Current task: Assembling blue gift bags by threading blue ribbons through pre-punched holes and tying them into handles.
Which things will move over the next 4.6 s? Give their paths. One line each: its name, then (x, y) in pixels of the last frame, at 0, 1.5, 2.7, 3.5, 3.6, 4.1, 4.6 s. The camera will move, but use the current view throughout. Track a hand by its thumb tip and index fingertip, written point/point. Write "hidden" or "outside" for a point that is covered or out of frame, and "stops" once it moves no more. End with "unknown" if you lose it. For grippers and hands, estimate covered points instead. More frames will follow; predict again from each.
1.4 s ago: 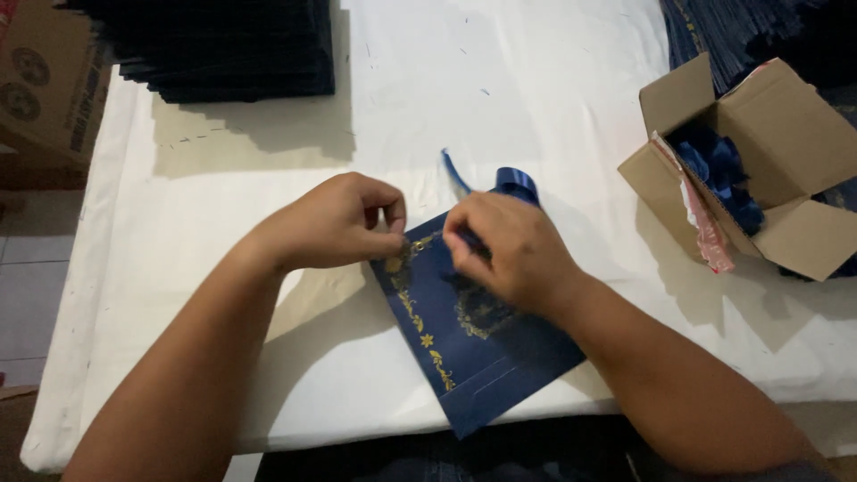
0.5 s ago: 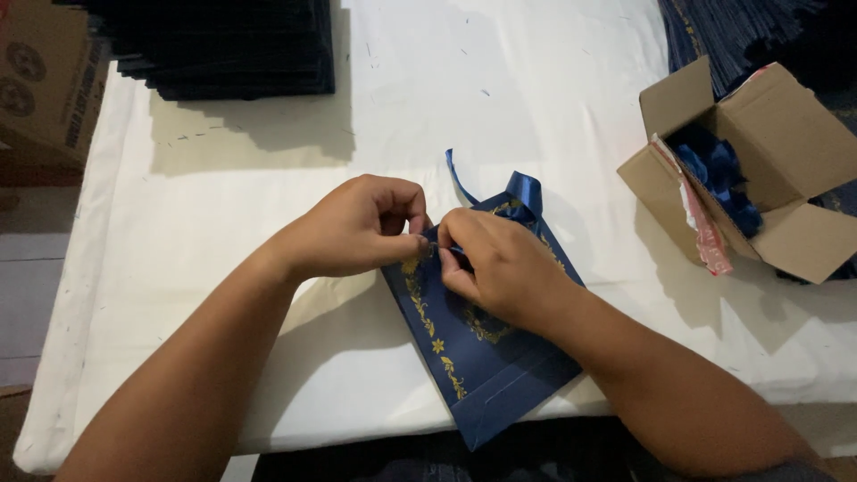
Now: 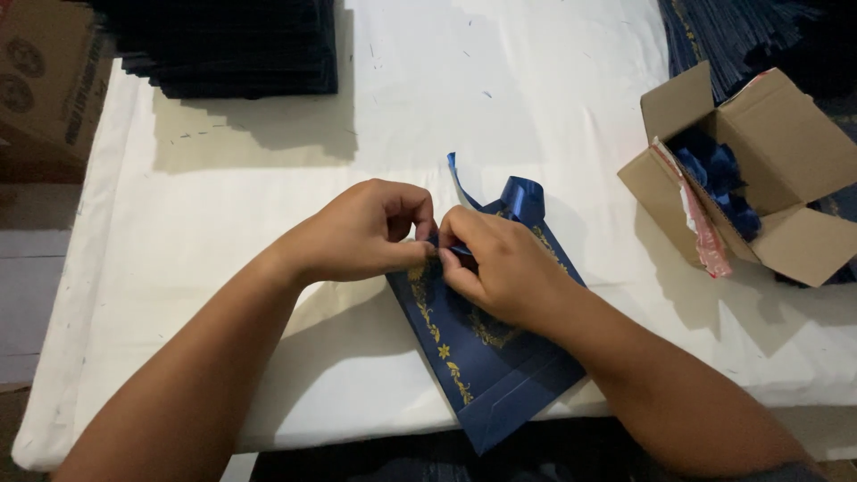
navy gift bag with gold ornament: (491, 321) (503, 311) (490, 361) (437, 352) (437, 352) (448, 347) (462, 344)
blue satin ribbon: (517, 199) (462, 226) (467, 256) (441, 254) (441, 255) (442, 249) (450, 252)
left hand: (428, 253)/(420, 253) (374, 162)/(357, 162) (439, 211)/(399, 223) (418, 164)/(403, 176) (415, 175)/(388, 200) (413, 217)/(406, 218) (422, 199)/(408, 216)
right hand: (442, 253)/(452, 251) (525, 159)/(517, 151) (485, 227)/(495, 208) (486, 165)/(495, 162) (490, 168)/(510, 194) (468, 215)/(476, 218) (468, 180)/(480, 181)

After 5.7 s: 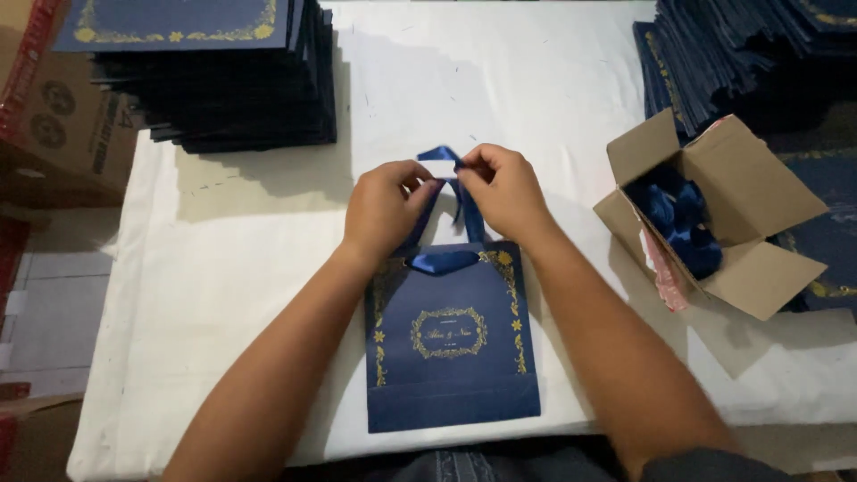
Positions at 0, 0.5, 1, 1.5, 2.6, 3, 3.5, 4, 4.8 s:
navy gift bag with gold ornament: (450, 336) (450, 336) (450, 336) (450, 336) (450, 336) (450, 336) (450, 336) (450, 336) (438, 311)
blue satin ribbon: (446, 254) (440, 252) (435, 216) (448, 206) (437, 223) (434, 222) (431, 221) (435, 220) (420, 216)
left hand: (431, 187)/(431, 182) (397, 160)/(400, 166) (422, 178)/(433, 187) (438, 191)/(446, 198) (436, 209)/(438, 183) (438, 196)/(438, 186) (434, 199)/(433, 186) (416, 172)/(407, 176) (380, 142)/(375, 151)
right hand: (462, 177)/(458, 170) (448, 162)/(440, 170) (439, 175)/(447, 177) (448, 175)/(459, 176) (435, 199)/(433, 175) (431, 206)/(430, 176) (429, 210)/(429, 184) (427, 210)/(427, 190) (424, 201)/(433, 190)

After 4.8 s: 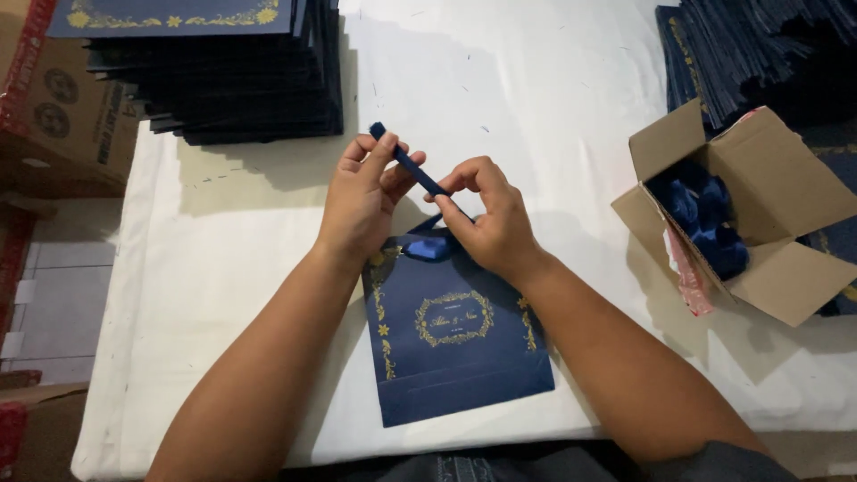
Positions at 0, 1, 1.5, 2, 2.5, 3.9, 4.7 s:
navy gift bag with gold ornament: (454, 323) (454, 289) stops
blue satin ribbon: (431, 214) (436, 198) (431, 191) (437, 187) (439, 190) (449, 186) (449, 187)
left hand: (389, 136)/(384, 145) (418, 188)/(390, 112) (420, 201)/(396, 93) (428, 187)/(434, 112) (420, 188)/(428, 110) (452, 196)/(452, 120) (442, 180)/(446, 172)
right hand: (435, 199)/(445, 187) (429, 191)/(432, 198) (435, 195)/(446, 204) (442, 187)/(446, 195) (442, 190)/(443, 196) (451, 173)/(449, 171) (457, 178)/(451, 177)

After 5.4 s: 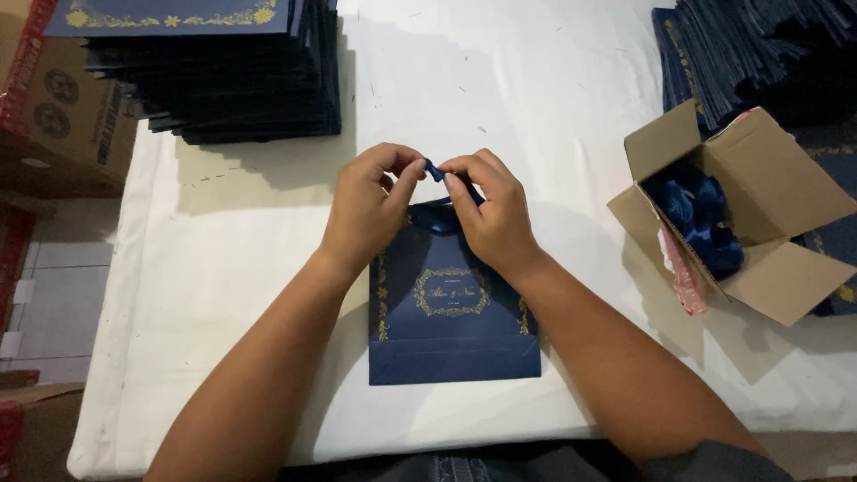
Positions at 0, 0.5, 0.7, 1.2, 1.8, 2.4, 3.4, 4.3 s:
blue satin ribbon: (437, 194) (444, 185) (445, 178) (451, 187) (458, 191) (445, 196) (461, 186) (465, 188)
left hand: (421, 163)/(426, 166) (452, 199)/(461, 146) (446, 199)/(456, 190) (445, 198)/(455, 199) (443, 198)/(451, 190) (464, 205)/(452, 136) (449, 194)/(456, 195) (450, 197)/(460, 194)
right hand: (450, 169)/(440, 174) (449, 170)/(452, 176) (454, 167)/(451, 179) (430, 191)/(438, 179) (453, 178)/(460, 173) (452, 170)/(446, 164) (442, 188)/(447, 179) (457, 188)/(458, 183)

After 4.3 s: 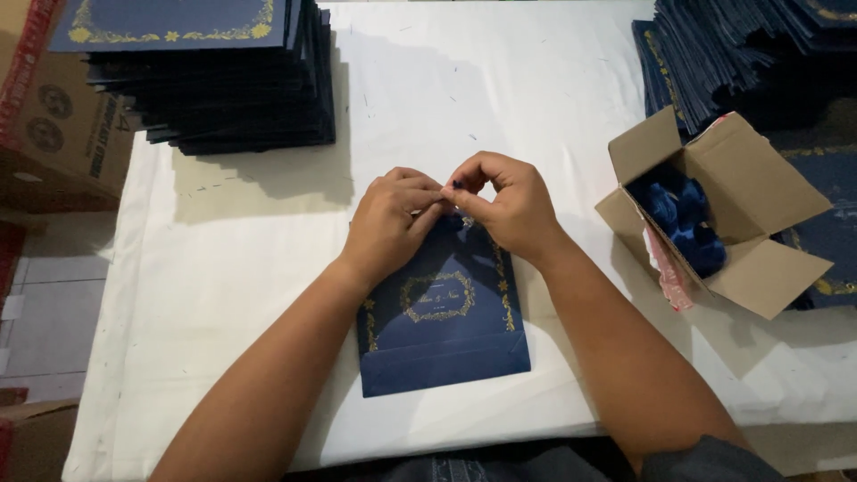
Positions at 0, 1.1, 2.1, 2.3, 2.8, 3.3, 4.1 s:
navy gift bag with gold ornament: (439, 300) (517, 338) (523, 312) (511, 311) (500, 251) (463, 228) outside
blue satin ribbon: (457, 194) (520, 323) (514, 313) (512, 279) (472, 224) (447, 191) hidden
left hand: (443, 203)/(452, 201) (424, 385)/(427, 385) (464, 353)/(486, 316) (456, 301)/(456, 262) (429, 203)/(424, 188) (435, 250)/(439, 244) (364, 208)/(380, 214)
right hand: (450, 194)/(450, 190) (571, 245)/(691, 187) (560, 352)/(554, 287) (612, 320)/(622, 272) (557, 221)/(566, 253) (555, 340)/(485, 327) outside

